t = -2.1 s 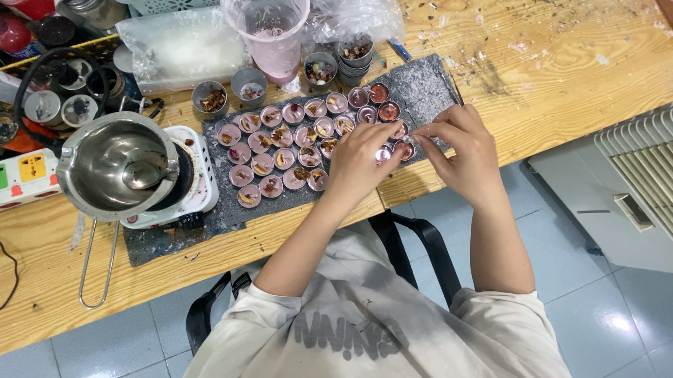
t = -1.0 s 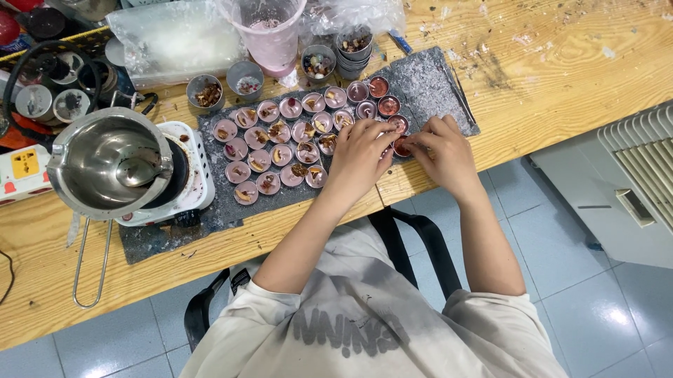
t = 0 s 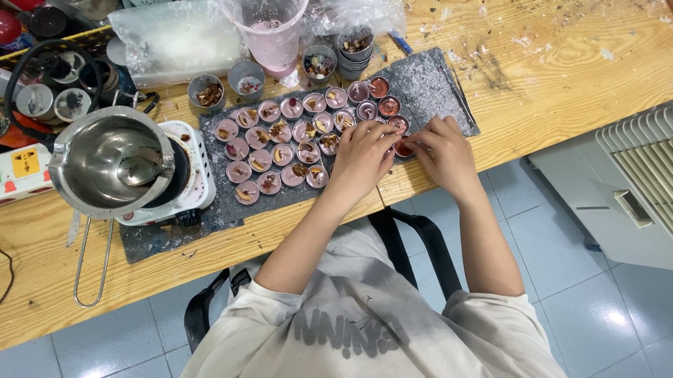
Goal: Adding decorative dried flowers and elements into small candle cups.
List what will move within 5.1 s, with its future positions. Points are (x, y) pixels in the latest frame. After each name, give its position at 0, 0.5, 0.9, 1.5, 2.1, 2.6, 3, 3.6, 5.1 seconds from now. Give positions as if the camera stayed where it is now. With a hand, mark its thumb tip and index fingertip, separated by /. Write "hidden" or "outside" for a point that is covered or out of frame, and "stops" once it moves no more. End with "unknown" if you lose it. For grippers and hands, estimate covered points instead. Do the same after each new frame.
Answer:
metal tweezers: (462, 96) (462, 96) (462, 96) (462, 96) (462, 96) (470, 91) (341, 86) outside outside
metal spoon: (121, 167) (121, 167) (121, 167) (121, 167) (140, 174) (157, 181) (171, 186) hidden (56, 204)
left hand: (392, 155)/(398, 136) (392, 156)/(398, 136) (396, 159)/(402, 141) (397, 160)/(402, 138) (355, 152)/(360, 128) (206, 225)/(194, 191) (130, 237)/(104, 196) (100, 184)/(88, 173) (20, 205)/(12, 202)
right hand: (410, 148)/(411, 141) (414, 148)/(415, 137) (418, 156)/(424, 136) (407, 160)/(419, 136) (470, 107)/(478, 99) (486, 99)/(494, 100) (446, 76)/(447, 68) (221, 132)/(196, 117) (151, 154)/(143, 148)

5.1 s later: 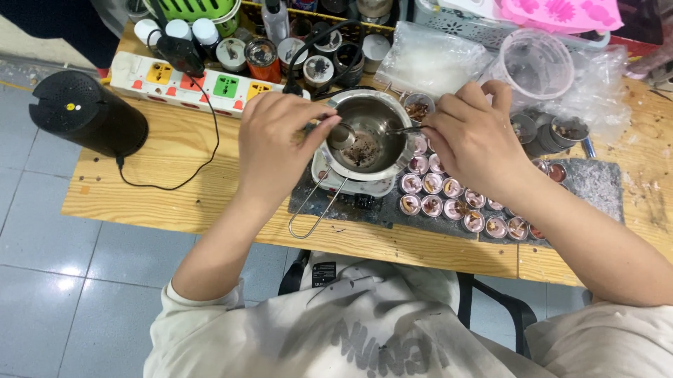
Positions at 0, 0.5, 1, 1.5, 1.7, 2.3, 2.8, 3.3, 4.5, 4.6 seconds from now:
metal tweezers: (412, 129) (516, 133) (649, 202) (625, 207) (630, 218) (622, 221) (616, 217) (617, 213) (598, 214) (598, 214)
metal spoon: (330, 131) (332, 135) (368, 140) stops
left hand: (338, 123)/(329, 117) (319, 131)/(308, 106) (328, 170)/(295, 133) (345, 198)/(321, 169) (343, 193)/(323, 165) (337, 197)/(322, 170) (340, 201)/(322, 171) (358, 215)/(353, 203) (363, 205)/(352, 196) (358, 207)/(351, 195)
right hand: (428, 135)/(428, 128) (529, 145)/(532, 139) (660, 227)/(660, 226) (637, 219)/(635, 222) (638, 232)/(641, 233) (629, 235)/(629, 236) (622, 230)/(623, 230) (623, 227)/(626, 224) (602, 223)/(611, 222) (607, 225)/(614, 219)

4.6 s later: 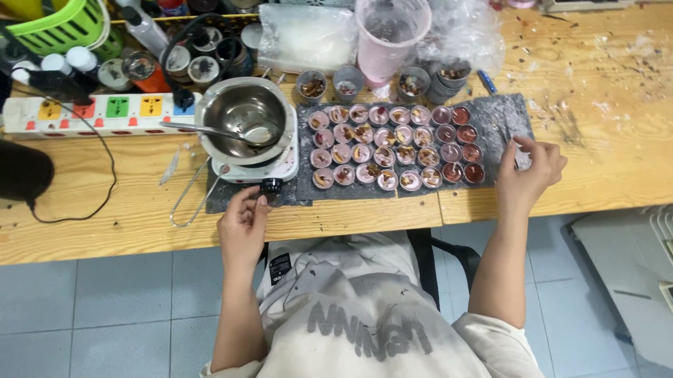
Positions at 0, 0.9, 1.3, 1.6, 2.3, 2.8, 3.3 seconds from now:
metal spoon: (219, 132) hidden hidden (240, 114) (337, 129) (560, 131) (529, 124)
steel melting pot with wire handle: (245, 121) (234, 133) (221, 130) (219, 135) (231, 126) (247, 115) (258, 111)
left hand: (265, 200)/(259, 190) (207, 188)/(238, 205) (217, 191)/(248, 209) (211, 197)/(238, 196) (215, 201)/(224, 181) (219, 201)/(208, 175) (227, 200)/(214, 173)
right hand: (512, 149)/(515, 142) (191, 153)/(192, 141) (198, 176)/(195, 163) (243, 122)/(251, 112) (373, 137)/(373, 138) (568, 157)/(571, 161) (537, 153)/(541, 150)

